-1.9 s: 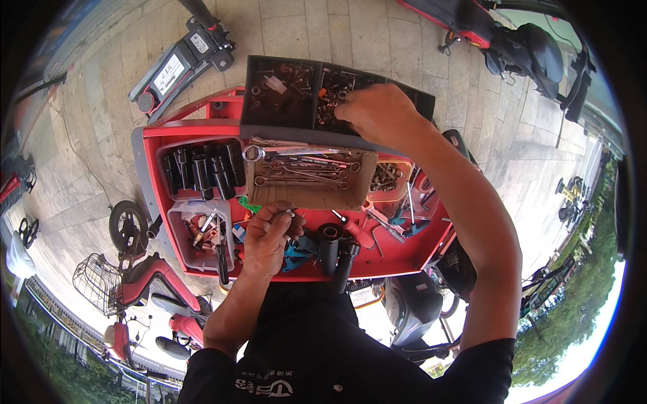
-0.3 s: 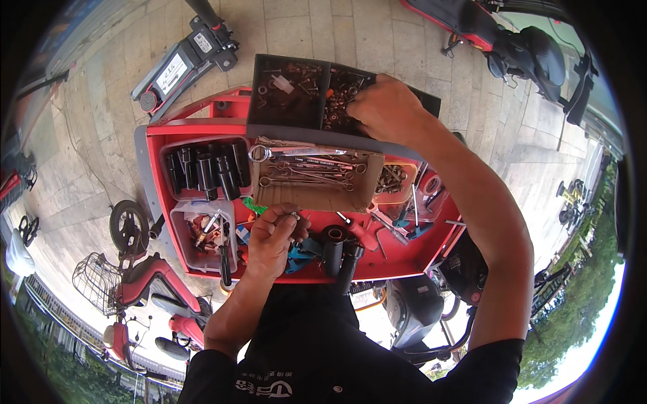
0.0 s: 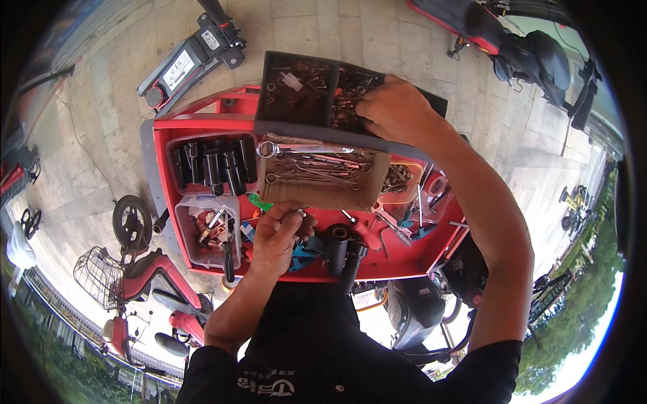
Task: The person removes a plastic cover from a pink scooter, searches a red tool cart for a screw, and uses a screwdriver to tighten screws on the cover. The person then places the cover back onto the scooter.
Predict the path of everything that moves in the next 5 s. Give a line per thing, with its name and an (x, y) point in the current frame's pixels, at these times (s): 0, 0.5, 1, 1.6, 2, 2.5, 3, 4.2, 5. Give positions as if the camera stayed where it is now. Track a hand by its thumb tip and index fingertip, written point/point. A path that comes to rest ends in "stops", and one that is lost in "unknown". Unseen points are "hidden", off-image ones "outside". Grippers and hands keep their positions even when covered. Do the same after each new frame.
silver screw with washer: (300, 213) (287, 213) (288, 212) (290, 209) stops
left hand: (296, 215)/(301, 203) (295, 214)/(293, 201) (305, 209)/(302, 200) (305, 204)/(306, 196) (306, 204)/(306, 195) (304, 203)/(303, 193) (302, 203)/(303, 195) stops
right hand: (372, 120)/(373, 116) (372, 114)/(372, 109) (373, 111)/(372, 103) (377, 109)/(367, 90) (373, 113)/(359, 90) (377, 126)/(363, 116) (348, 112)/(349, 104) (350, 107)/(351, 97) (353, 103)/(346, 84)

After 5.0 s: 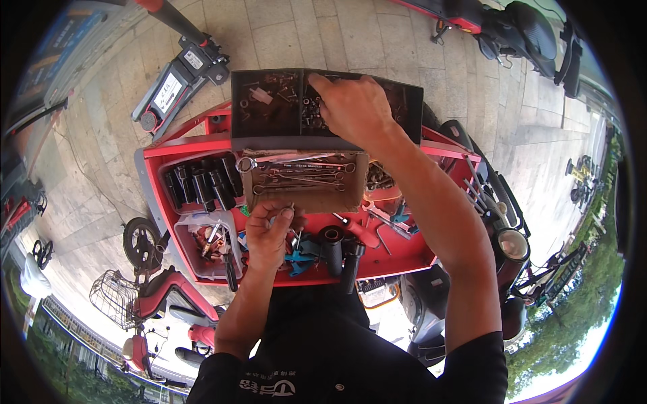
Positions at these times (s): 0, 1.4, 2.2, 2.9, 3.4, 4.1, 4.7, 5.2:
right hand: (328, 106)/(319, 88) (352, 113)/(343, 98) (336, 121)/(327, 113) (343, 105)/(337, 96) (357, 118)/(348, 113) (367, 119)/(361, 92) (357, 129)/(343, 107) (352, 108)/(338, 87)

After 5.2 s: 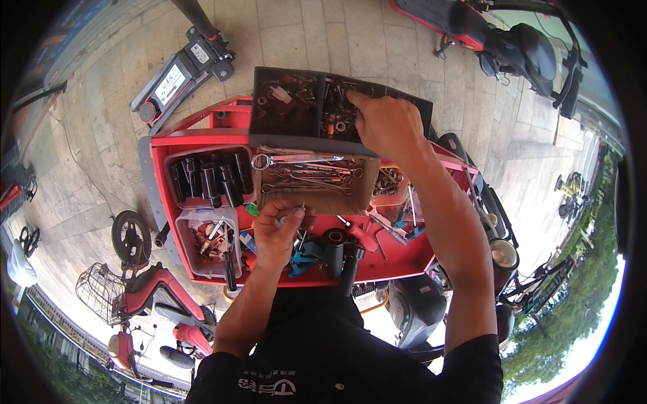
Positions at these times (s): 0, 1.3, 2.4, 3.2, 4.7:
right hand: (364, 115)/(352, 94) (391, 128)/(388, 123) (384, 135)/(386, 131) (367, 109)/(368, 97) (383, 122)/(378, 118)

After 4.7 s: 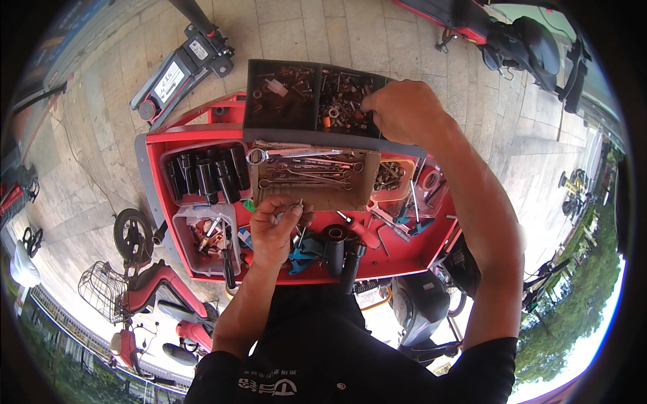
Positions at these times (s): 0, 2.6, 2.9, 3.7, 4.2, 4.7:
right hand: (384, 114)/(378, 111) (352, 113)/(339, 107) (360, 99)/(351, 94) (381, 116)/(382, 107) (374, 137)/(361, 107) (376, 142)/(358, 114)

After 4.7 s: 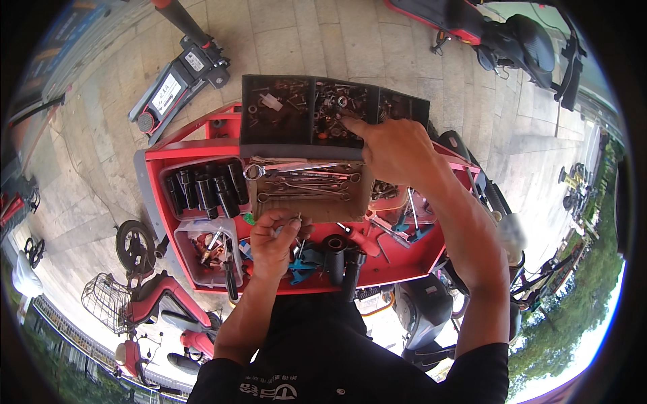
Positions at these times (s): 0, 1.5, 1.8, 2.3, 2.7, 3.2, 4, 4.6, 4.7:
silver screw with washer: (287, 223) (285, 217) (286, 217) (286, 215) (285, 214) (282, 211) (277, 207) (295, 244) (295, 247)
left hand: (294, 222)/(293, 214) (288, 220)/(288, 211) (285, 219)/(284, 210) (283, 218)/(285, 207) (283, 218)/(284, 207) (279, 214)/(279, 206) (272, 209)/(277, 197) (289, 243)/(297, 235) (290, 245)/(298, 239)
right hand: (372, 152)/(354, 125) (397, 209)/(395, 202) (390, 217)/(389, 211) (392, 212)/(389, 208) (391, 222)/(387, 217) (387, 229)/(384, 225) (395, 250)/(393, 243) (390, 225)/(389, 212) (385, 212)/(382, 197)

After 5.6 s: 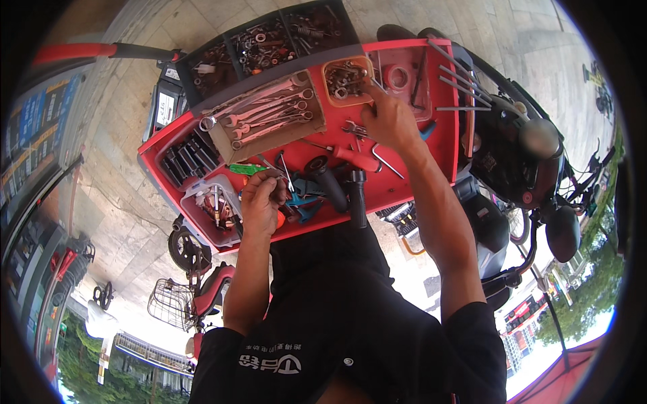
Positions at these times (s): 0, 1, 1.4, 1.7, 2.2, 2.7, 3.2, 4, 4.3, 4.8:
silver screw with washer: (276, 179) (277, 175) (277, 174) (277, 174) (276, 174) (276, 174) (281, 175) (340, 212) (380, 241) hidden
small dark screw: hidden hidden hidden hidden hidden (356, 95) (359, 170) (363, 222) (403, 255) hidden
right hand: (369, 107)/(365, 87) (361, 103)/(366, 85) (359, 101)/(365, 81) (353, 92)/(358, 77) (344, 94)/(341, 78) (365, 99)/(357, 84) (363, 172)/(355, 166) (375, 222)/(370, 213) (402, 263)/(406, 251) (430, 282)/(444, 274)

